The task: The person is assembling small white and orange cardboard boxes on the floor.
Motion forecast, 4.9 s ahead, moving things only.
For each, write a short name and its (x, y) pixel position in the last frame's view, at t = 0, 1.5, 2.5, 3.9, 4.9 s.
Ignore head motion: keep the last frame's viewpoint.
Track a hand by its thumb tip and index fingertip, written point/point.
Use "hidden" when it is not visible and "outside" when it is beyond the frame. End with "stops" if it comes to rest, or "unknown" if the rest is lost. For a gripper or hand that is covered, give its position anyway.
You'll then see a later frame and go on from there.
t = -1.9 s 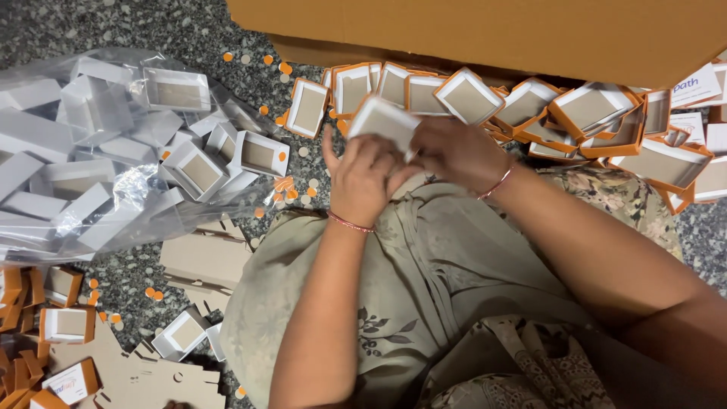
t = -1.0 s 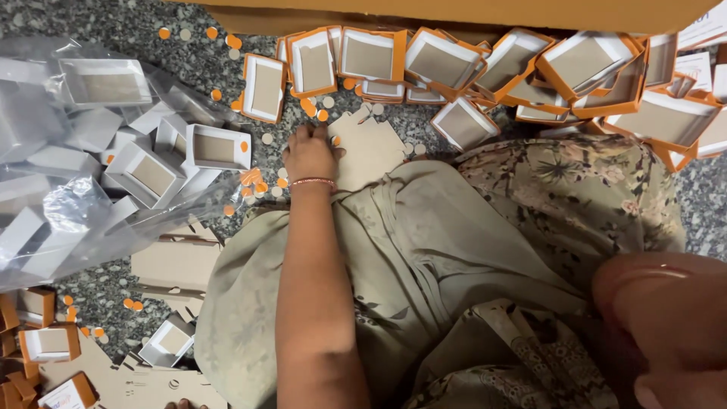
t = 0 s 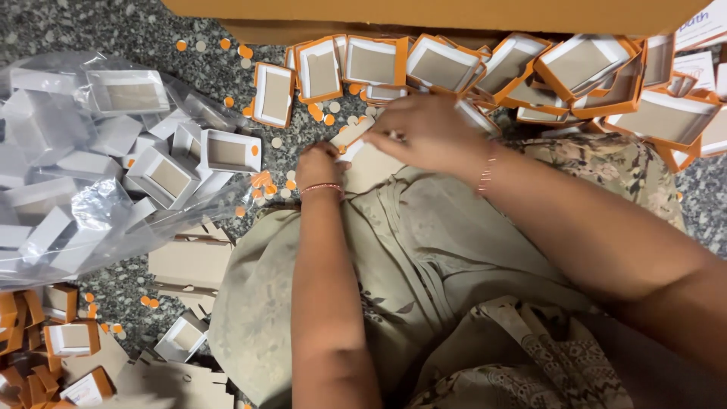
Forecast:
white and orange folding box blank: (369, 153) (391, 95) (383, 194) (377, 191) (366, 152)
left hand: (347, 166)/(335, 154) (340, 143)/(336, 135) (363, 193)/(355, 122) (349, 180)/(357, 163) (364, 178)/(365, 180)
right hand: (370, 142)/(381, 138) (408, 86)/(419, 24) (378, 153)/(378, 145) (370, 156)/(355, 145) (373, 124)/(372, 79)

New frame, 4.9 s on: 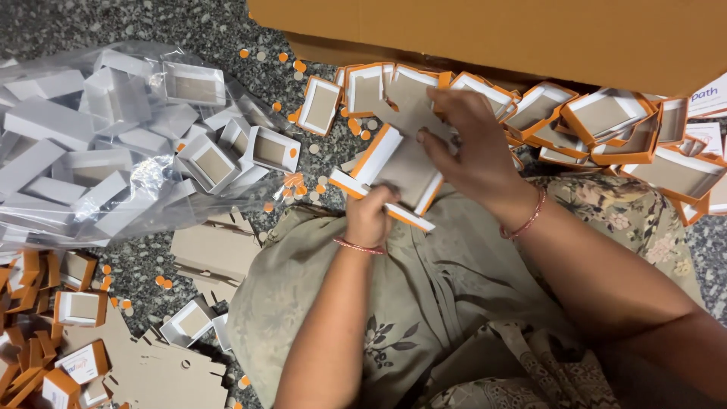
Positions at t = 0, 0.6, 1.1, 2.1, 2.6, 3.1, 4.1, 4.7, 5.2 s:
white and orange folding box blank: (400, 168) (384, 172) (391, 148) (413, 242) (419, 232) (412, 232) (410, 187) (412, 192) (398, 169)
left hand: (391, 194)/(392, 196) (360, 179)/(368, 164) (352, 152)/(285, 116) (390, 230)/(392, 223) (383, 219)/(389, 212) (390, 217)/(388, 215) (394, 174)/(393, 173) (395, 173)/(393, 175) (363, 166)/(368, 162)
right hand: (421, 140)/(430, 99) (409, 150)/(407, 137) (428, 138)/(429, 127) (435, 206)/(431, 203) (446, 211)/(436, 207) (438, 217)/(428, 217) (424, 171)/(424, 171) (412, 174)/(411, 172) (417, 150)/(414, 150)

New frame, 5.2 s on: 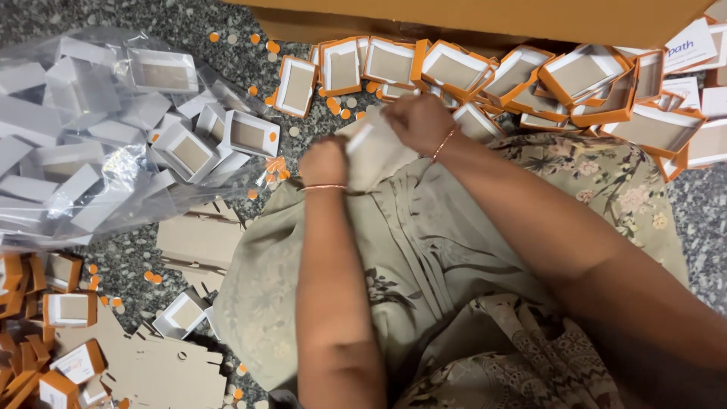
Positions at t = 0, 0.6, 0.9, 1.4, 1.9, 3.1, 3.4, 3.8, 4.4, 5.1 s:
white and orange folding box blank: (375, 148) (372, 158) (378, 172) (380, 180) (372, 187) (378, 188) (380, 188) (375, 163) (384, 146) (371, 149)
left hand: (341, 149)/(346, 144) (358, 155)/(339, 133) (360, 165)/(344, 134) (361, 170)/(358, 147) (355, 166)/(355, 152) (366, 172)/(355, 157) (367, 165)/(363, 155) (344, 140)/(342, 141) (365, 156)/(361, 170) (345, 154)/(343, 153)
right hand: (390, 127)/(388, 127) (380, 144)/(370, 133) (381, 158)/(367, 130) (382, 155)/(377, 158) (376, 157)/(372, 153) (378, 154)/(372, 147) (385, 167)/(383, 160) (378, 145)/(373, 140) (377, 181)/(378, 153) (380, 171)/(369, 170)

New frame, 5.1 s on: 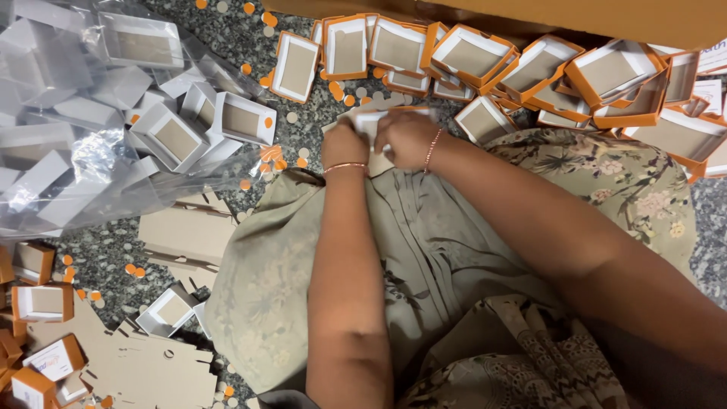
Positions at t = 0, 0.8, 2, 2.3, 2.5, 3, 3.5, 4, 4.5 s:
white and orange folding box blank: (384, 127) (391, 187) (369, 115) (367, 104) (366, 84) (410, 140) (419, 149) (399, 150) (371, 135)
left hand: (356, 131)/(353, 130) (384, 139)/(388, 123) (442, 180)/(403, 142) (443, 166)/(405, 149) (370, 124)/(322, 99) (388, 137)/(387, 98) (401, 145)/(409, 113) (385, 148)/(372, 116) (385, 158)/(340, 118)
right hand: (394, 151)/(381, 150) (433, 186)/(410, 142) (425, 158)/(421, 147) (422, 158)/(421, 144) (415, 156)/(418, 144) (437, 123)/(418, 84) (433, 127)/(419, 118) (421, 143)/(411, 128) (451, 117)/(450, 96)

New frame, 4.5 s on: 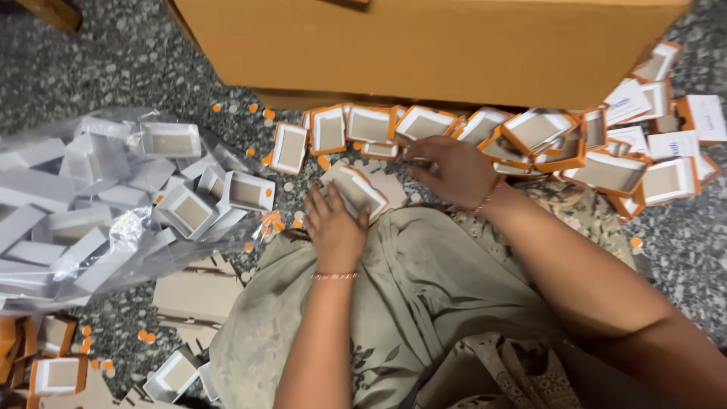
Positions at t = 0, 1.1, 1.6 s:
white and orange folding box blank: (358, 193) (368, 219) (368, 219)
left hand: (369, 211)/(327, 181) (427, 336)/(428, 317) (340, 211)/(333, 206)
right hand: (411, 173)/(409, 157) (672, 377)/(659, 342) outside

